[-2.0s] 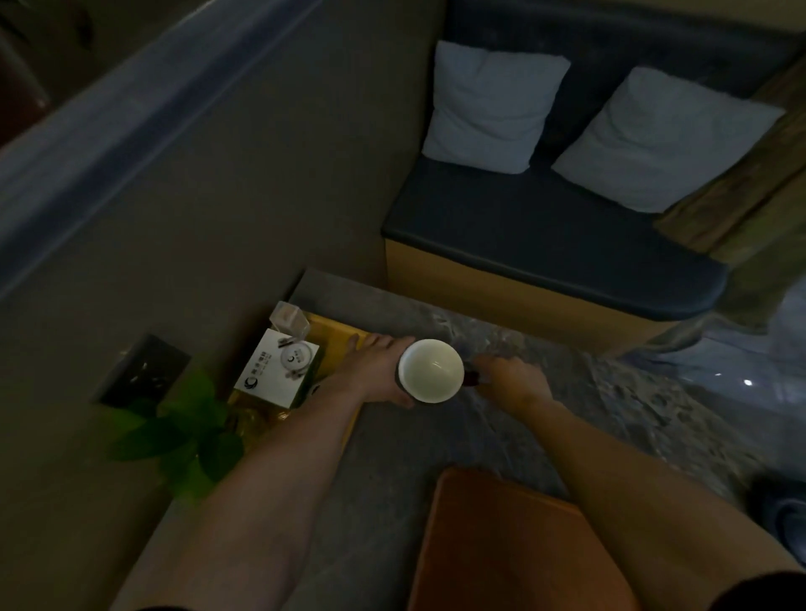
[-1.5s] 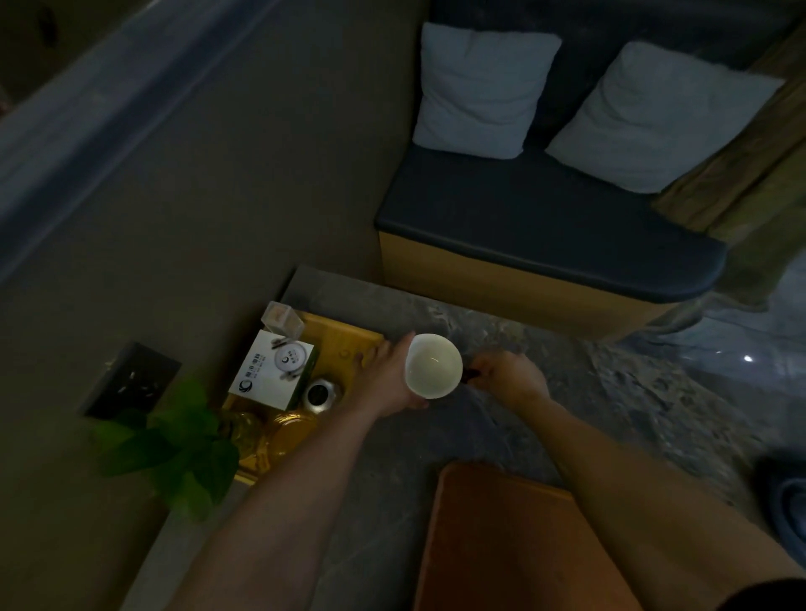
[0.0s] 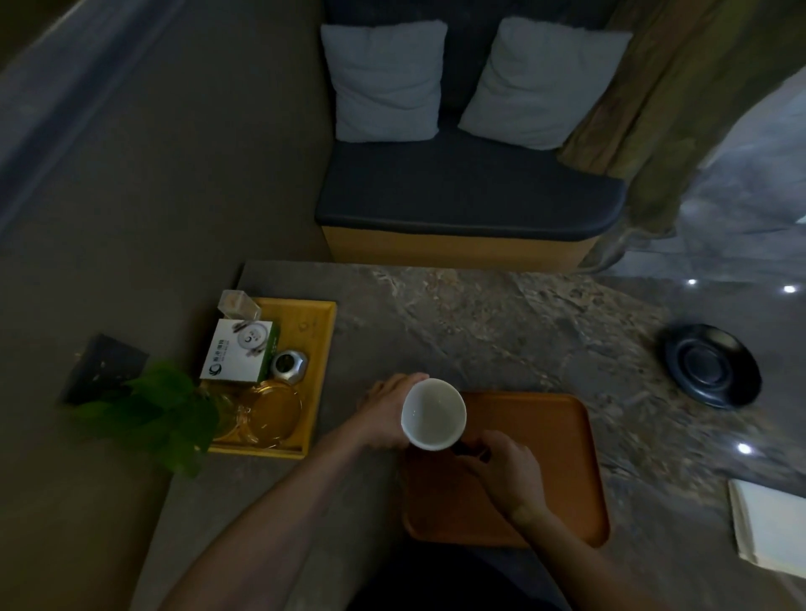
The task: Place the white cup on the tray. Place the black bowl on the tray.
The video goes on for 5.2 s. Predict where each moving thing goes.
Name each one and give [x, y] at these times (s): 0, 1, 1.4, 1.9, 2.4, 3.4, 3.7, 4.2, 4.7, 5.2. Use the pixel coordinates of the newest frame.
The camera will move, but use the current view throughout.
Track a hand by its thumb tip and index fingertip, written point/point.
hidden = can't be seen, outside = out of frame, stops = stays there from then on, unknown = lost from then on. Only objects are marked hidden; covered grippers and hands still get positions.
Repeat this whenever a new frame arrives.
shallow black bowl: [710, 365] [710, 365] [710, 365] [710, 365] [710, 365] [710, 365] [710, 365] [712, 365] [710, 365] [723, 378]
left hand: [423, 446]/[424, 373] [405, 470]/[394, 439] [473, 533]/[458, 500] [616, 585]/[594, 533] [692, 557]/[674, 515] [668, 389]/[647, 364] [665, 374]/[656, 338] [687, 394]/[664, 326] [692, 396]/[663, 328] [714, 409]/[670, 339]
right hand: [457, 463]/[462, 452] [465, 483]/[471, 472] [564, 547]/[569, 530] outside outside [800, 439]/[796, 425] [771, 408]/[777, 375] [743, 411]/[764, 352] [737, 411]/[762, 352] [752, 429]/[774, 362]

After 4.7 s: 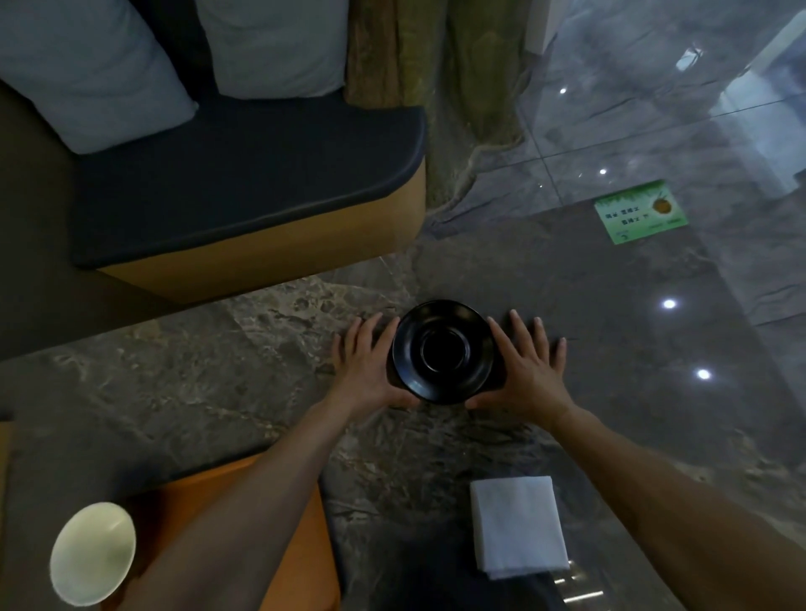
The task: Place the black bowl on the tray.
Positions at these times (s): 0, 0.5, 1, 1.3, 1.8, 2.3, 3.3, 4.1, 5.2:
shallow black bowl: [443, 352] [444, 371] [435, 445] [401, 517] [311, 564] [251, 580] [263, 544] [261, 544] [257, 539]
left hand: [423, 398]/[396, 318] [426, 420]/[391, 337] [424, 512]/[364, 407] outside/[316, 481] outside/[227, 537] outside/[182, 548] [256, 610]/[202, 518] outside/[196, 532] [249, 600]/[190, 530]
right hand: [466, 403]/[492, 318] [471, 428]/[494, 333] [478, 510]/[485, 385] [452, 582]/[447, 438] outside/[351, 487] outside/[299, 500] [294, 604]/[301, 486] [289, 601]/[312, 494] [289, 593]/[316, 493]

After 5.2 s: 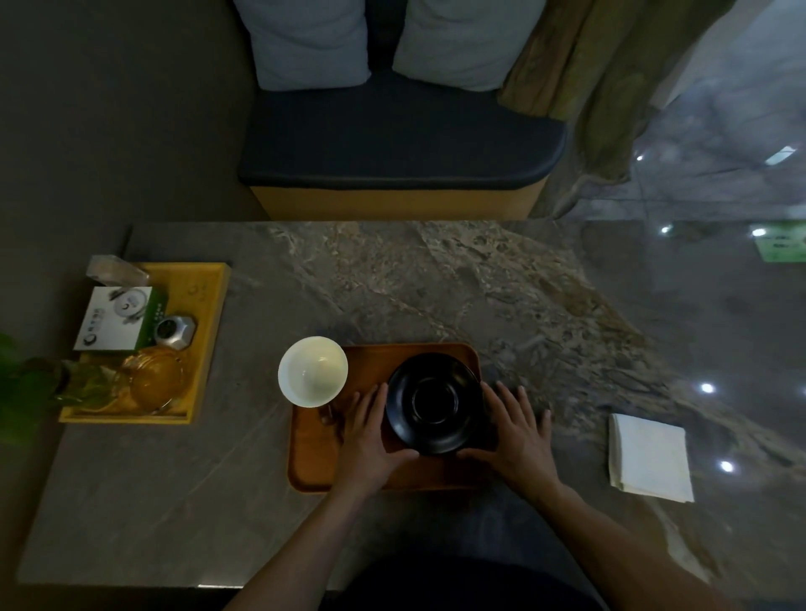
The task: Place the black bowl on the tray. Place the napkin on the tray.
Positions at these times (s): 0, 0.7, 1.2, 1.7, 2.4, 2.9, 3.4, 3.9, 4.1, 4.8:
folded white napkin: [650, 457] [650, 457] [650, 457] [652, 457] [654, 462] [686, 477] [688, 508] [505, 507] [453, 503] [340, 489]
left hand: [418, 449]/[380, 381] [476, 475]/[459, 457] [616, 481]/[588, 442] [634, 448]/[614, 411] [633, 440]/[625, 418] [653, 466]/[641, 448] [659, 472]/[638, 462] [466, 474]/[463, 466] [414, 468]/[417, 464] [311, 481]/[301, 450]
right hand: [458, 449]/[486, 382] [574, 467]/[567, 437] [716, 487]/[706, 454] [695, 477]/[689, 426] [678, 471]/[681, 431] [728, 479]/[734, 466] [722, 464]/[706, 471] [533, 454]/[525, 460] [483, 452]/[475, 455] [365, 483]/[366, 454]

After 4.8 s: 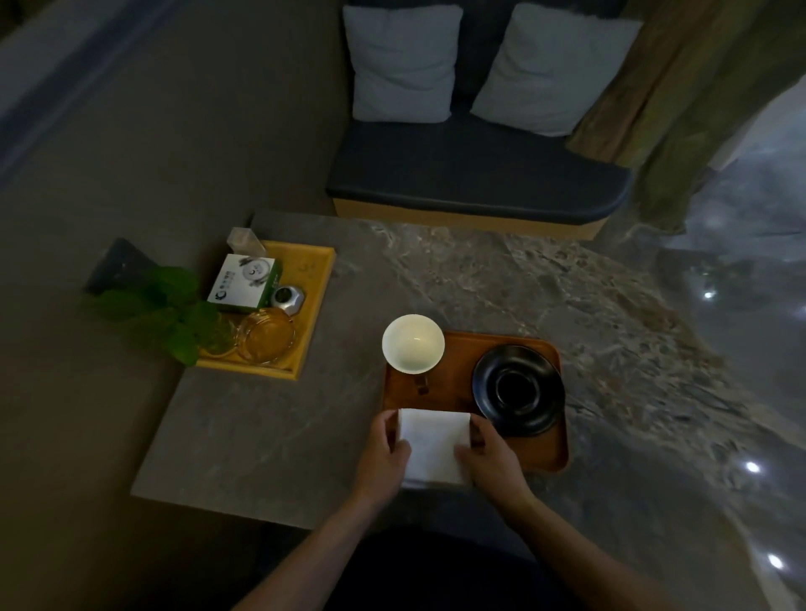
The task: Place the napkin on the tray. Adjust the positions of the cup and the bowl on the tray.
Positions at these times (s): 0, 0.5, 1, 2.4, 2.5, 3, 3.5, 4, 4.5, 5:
folded white napkin: [435, 447] [420, 426] [420, 415] stops
left hand: [407, 438]/[399, 410] [405, 427]/[386, 394] [408, 416]/[394, 385] [392, 426]/[383, 398] [384, 401]/[374, 369] [396, 365]/[403, 311] [417, 377]/[398, 317] [401, 374]/[404, 313] [413, 381]/[403, 324] [416, 386]/[411, 320]
right hand: [459, 445]/[460, 420] [443, 432]/[445, 403] [438, 423]/[453, 387] [434, 434]/[445, 401] [432, 412]/[447, 379] [409, 376]/[440, 328] [425, 371]/[439, 315] [452, 377]/[456, 354] [462, 361]/[457, 351] [468, 360]/[465, 348]

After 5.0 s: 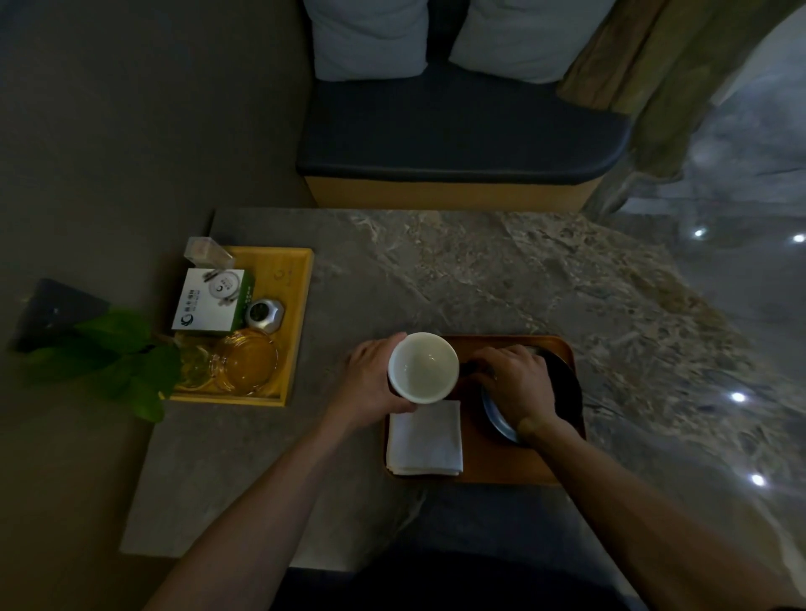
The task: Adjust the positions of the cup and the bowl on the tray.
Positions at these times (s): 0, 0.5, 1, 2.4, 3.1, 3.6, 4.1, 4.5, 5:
shallow black bowl: [558, 389] [558, 389] [558, 389] [558, 389] [558, 389] [557, 398] [554, 395] [548, 404] [545, 408]
left hand: [420, 409]/[407, 332] [422, 408]/[410, 331] [423, 408]/[412, 331] [414, 428]/[389, 392] [495, 456]/[477, 414] [525, 441]/[480, 380] [521, 440]/[478, 377] [514, 449]/[476, 383] [517, 456]/[479, 390]
right hand: [475, 372]/[471, 359] [479, 372]/[476, 360] [481, 371]/[476, 360] [497, 443]/[504, 415] [570, 455]/[574, 417] [567, 436]/[587, 368] [564, 434]/[577, 366] [561, 448]/[580, 380] [558, 453]/[567, 381]

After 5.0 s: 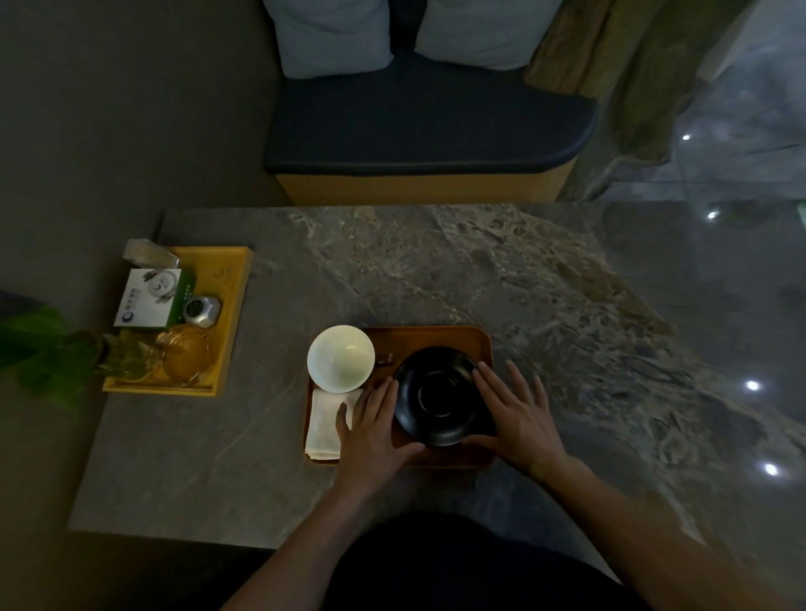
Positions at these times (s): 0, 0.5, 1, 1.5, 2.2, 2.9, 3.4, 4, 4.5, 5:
left hand: [424, 442]/[393, 379] [416, 441]/[394, 379] [418, 444]/[395, 384] [412, 440]/[395, 382] [411, 444]/[396, 385] [410, 441]/[394, 385] [352, 460]/[349, 436] [300, 450]/[305, 414] [304, 460]/[312, 401] [315, 454]/[320, 400]
right hand: [462, 439]/[477, 369] [457, 445]/[478, 380] [464, 446]/[475, 379] [461, 450]/[474, 384] [463, 449]/[473, 385] [459, 449]/[472, 386] [437, 465]/[444, 441] [349, 457]/[357, 414] [349, 459]/[355, 408] [361, 453]/[355, 409]

